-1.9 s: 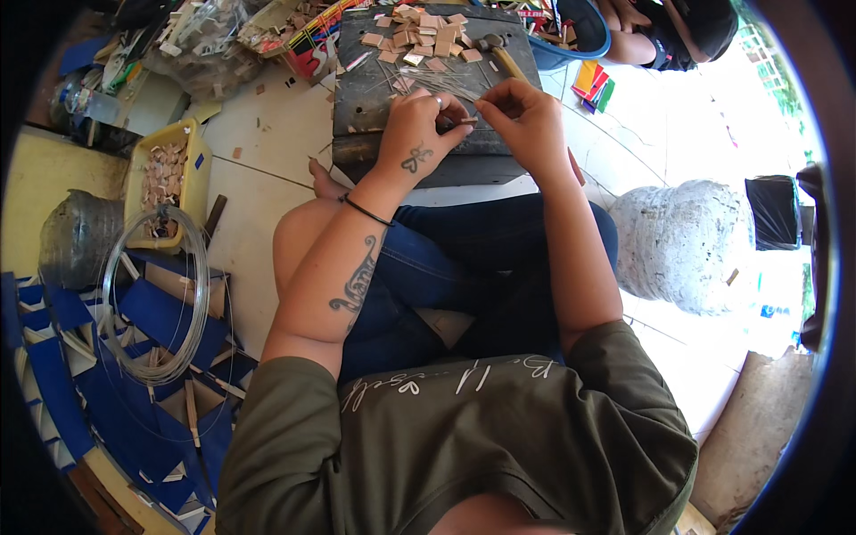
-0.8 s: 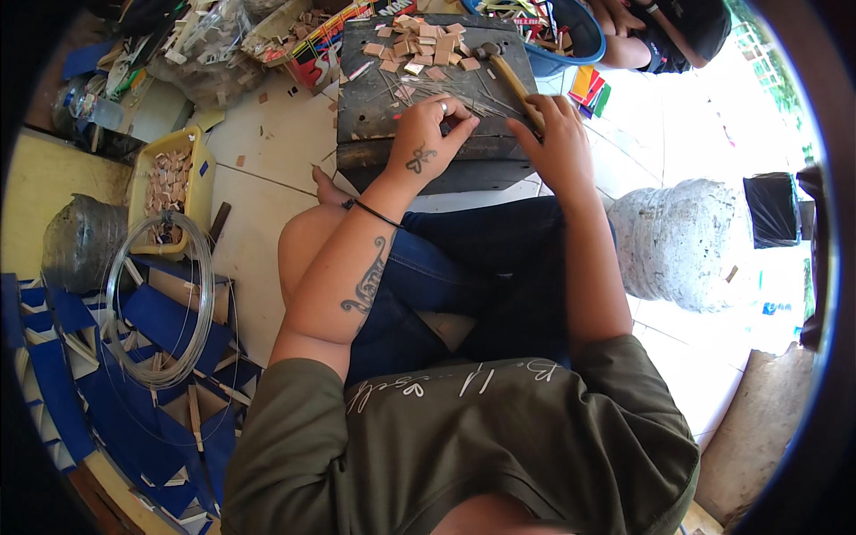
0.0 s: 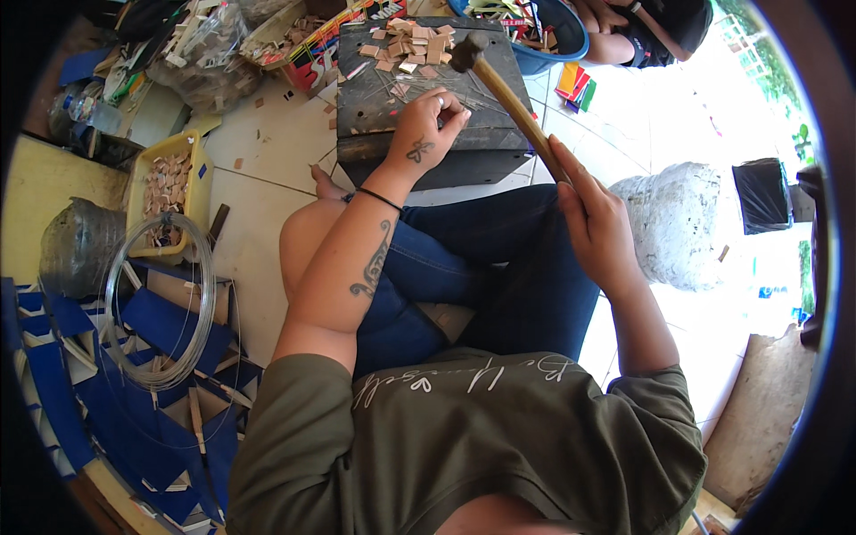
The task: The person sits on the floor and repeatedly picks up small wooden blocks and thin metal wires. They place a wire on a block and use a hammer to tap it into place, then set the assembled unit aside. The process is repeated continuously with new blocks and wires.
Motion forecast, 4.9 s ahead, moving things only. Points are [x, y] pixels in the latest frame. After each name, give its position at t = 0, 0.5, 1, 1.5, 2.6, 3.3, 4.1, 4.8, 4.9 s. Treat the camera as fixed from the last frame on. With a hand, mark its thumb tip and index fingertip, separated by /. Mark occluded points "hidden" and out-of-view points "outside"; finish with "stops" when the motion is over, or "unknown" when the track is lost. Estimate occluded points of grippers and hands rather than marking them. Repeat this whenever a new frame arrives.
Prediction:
wooden-handled hammer: [524, 123] [542, 116] [539, 119] [540, 101] [498, 77] stops
small wooden block: hidden hidden hidden hidden hidden [436, 61] [451, 129] stops
left hand: [467, 115]/[458, 119] [466, 118]/[456, 122] [466, 118]/[457, 120] [467, 118]/[459, 118] [408, 68]/[405, 46] [439, 75]/[438, 66] [454, 137]/[445, 131] stops
right hand: [561, 188]/[551, 140] [574, 187]/[565, 140] [571, 191]/[562, 143] [568, 166]/[564, 127] [480, 95]/[480, 94] [488, 95]/[487, 90] [466, 114]/[469, 111] stops

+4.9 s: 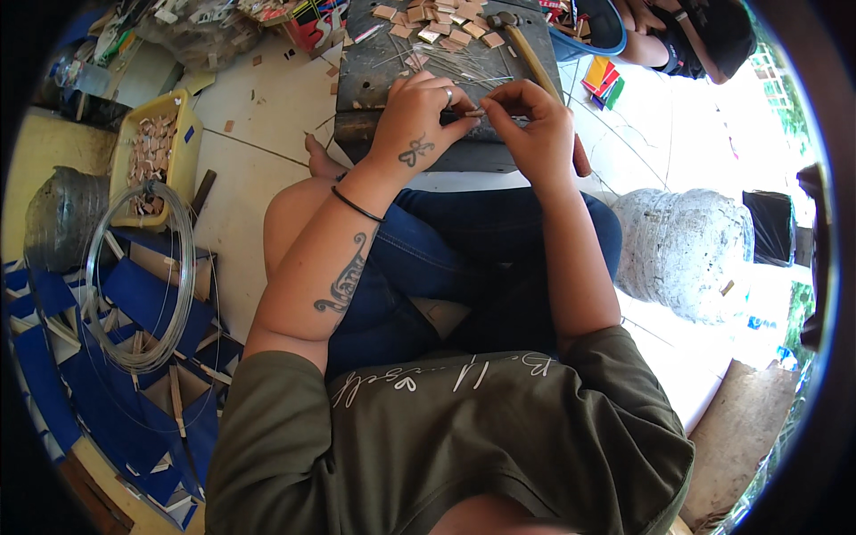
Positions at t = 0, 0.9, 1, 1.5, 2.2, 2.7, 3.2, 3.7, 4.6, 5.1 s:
wooden-handled hammer: [535, 70] [535, 70] [535, 70] [535, 70] [543, 82] [569, 138] [558, 159] [564, 158] [531, 55] [531, 55]
left hand: [473, 122]/[462, 111] [474, 122]/[466, 114] [474, 122]/[466, 115] [476, 122]/[466, 113] [484, 109]/[471, 111] [482, 105]/[470, 109] [483, 108]/[469, 111] [480, 109]/[467, 111] [145, 154]/[143, 161] [316, 58]/[312, 31]
right hand: [486, 104]/[492, 99] [488, 103]/[492, 99] [488, 104]/[492, 100] [483, 103]/[488, 99] [555, 120]/[572, 90] [596, 217]/[597, 169] [586, 229]/[588, 180] [584, 224]/[584, 174] [511, 96]/[511, 75] [503, 68]/[506, 63]

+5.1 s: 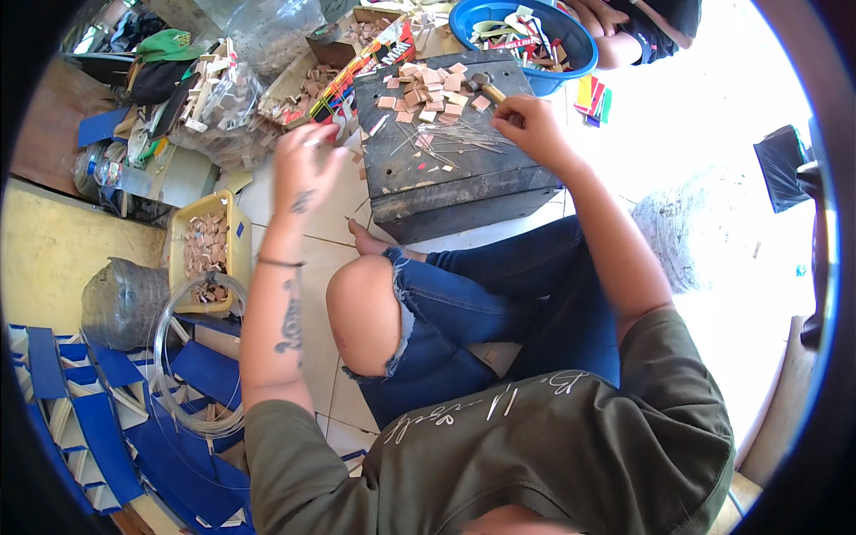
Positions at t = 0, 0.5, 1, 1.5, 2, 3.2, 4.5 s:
left hand: [341, 153]/[331, 131] [479, 108]/[470, 99] [482, 178]/[476, 170] stops
right hand: [496, 125]/[497, 119] [530, 114]/[524, 109] [487, 147]/[493, 142] [489, 151]/[494, 148] [489, 151]/[497, 147] [493, 150]/[496, 145] [488, 161]/[493, 158]

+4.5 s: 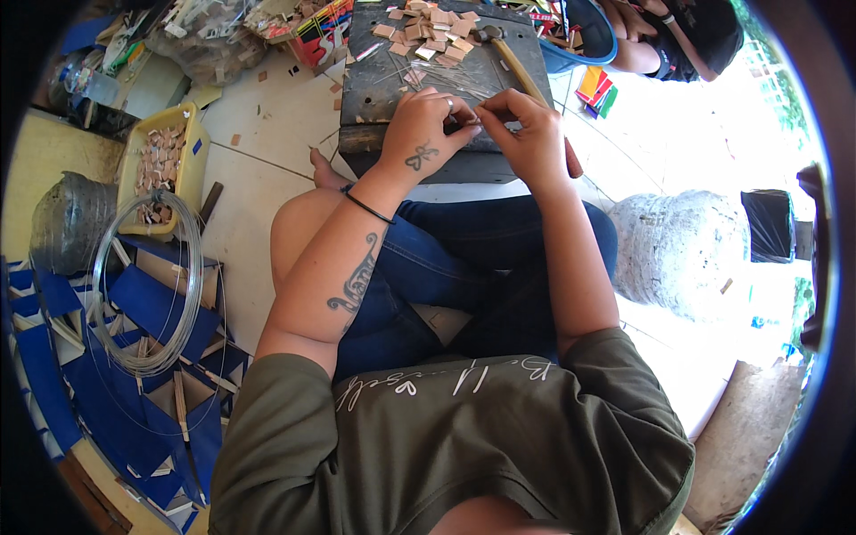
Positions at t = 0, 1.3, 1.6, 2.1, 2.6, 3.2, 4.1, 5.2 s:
wooden-handled hammer: [528, 82] [552, 157] [562, 148] [544, 103] [519, 72] [519, 72] [519, 72] [527, 99]
left hand: [475, 129]/[469, 120] [479, 117]/[469, 122] [479, 117]/[468, 122] [478, 115]/[473, 117] [468, 123]/[461, 123] [465, 111]/[464, 118] [472, 118]/[473, 114] [474, 125]/[469, 125]
right hand: [481, 113]/[488, 111] [582, 224]/[577, 171] [589, 220]/[589, 169] [558, 144]/[562, 115] [475, 101]/[483, 103] [485, 94]/[477, 101] [493, 94]/[492, 106] [545, 137]/[561, 123]

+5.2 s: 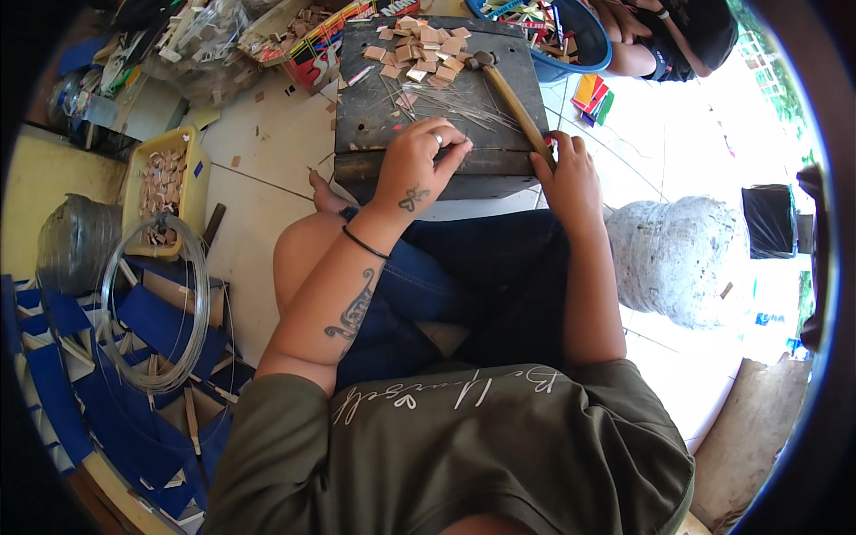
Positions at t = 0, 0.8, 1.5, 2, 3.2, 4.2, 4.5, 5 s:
wooden-handled hammer: [520, 115] [548, 178] [545, 191] [554, 184] [521, 91] stops
left hand: [467, 147]/[462, 147] [470, 143]/[465, 142] [470, 142]/[464, 144] [472, 143]/[464, 145] [146, 188]/[138, 188] [431, 62]/[405, 55] [430, 61]/[407, 50] [438, 84]/[435, 70]
right hand: [539, 152]/[555, 137] [588, 245]/[583, 195] [585, 243]/[579, 199] [584, 247]/[578, 204] [472, 118]/[477, 108] [493, 100]/[494, 91] [480, 108]/[484, 103] [487, 101]/[491, 98]

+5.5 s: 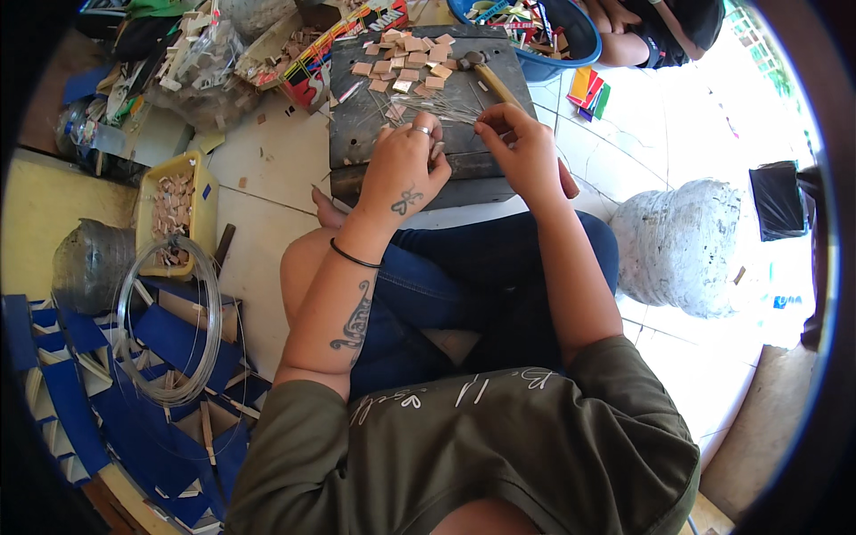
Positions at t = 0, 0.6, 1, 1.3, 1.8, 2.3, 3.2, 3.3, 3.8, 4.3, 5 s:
wooden-handled hammer: [504, 95] [504, 95] [504, 95] [504, 95] [504, 95] [519, 110] [518, 170] [522, 169] [515, 122] [482, 95] [482, 95]
small wooden block: [439, 150] [445, 144] [450, 148] [451, 148] [452, 145] [456, 137] [457, 135] [457, 134] [447, 134] [442, 141] [459, 155]
short thin metal wire: [475, 131] [464, 135] [456, 141] [456, 142] [454, 138] hidden hidden hidden hidden hidden hidden
short thin metal wire: hidden hidden hidden hidden hidden hidden hidden hidden hidden [449, 128] [469, 132]
left hand: [440, 151]/[435, 141] [448, 152]/[442, 135] [454, 157]/[444, 146] [454, 155]/[444, 146] [457, 149]/[450, 142] [456, 141]/[452, 145] [456, 137]/[451, 143] [457, 139]/[452, 143] [452, 141]/[450, 139] [445, 146]/[439, 147] [456, 151]/[458, 165]
right hand: [477, 127]/[481, 121] [469, 127]/[475, 120] [462, 135]/[467, 126] [461, 137]/[465, 128] [458, 138]/[460, 130] [542, 147]/[543, 125] [562, 241]/[555, 186] [562, 239]/[558, 185] [534, 162]/[538, 134] [449, 122]/[454, 119] [479, 116]/[465, 133]

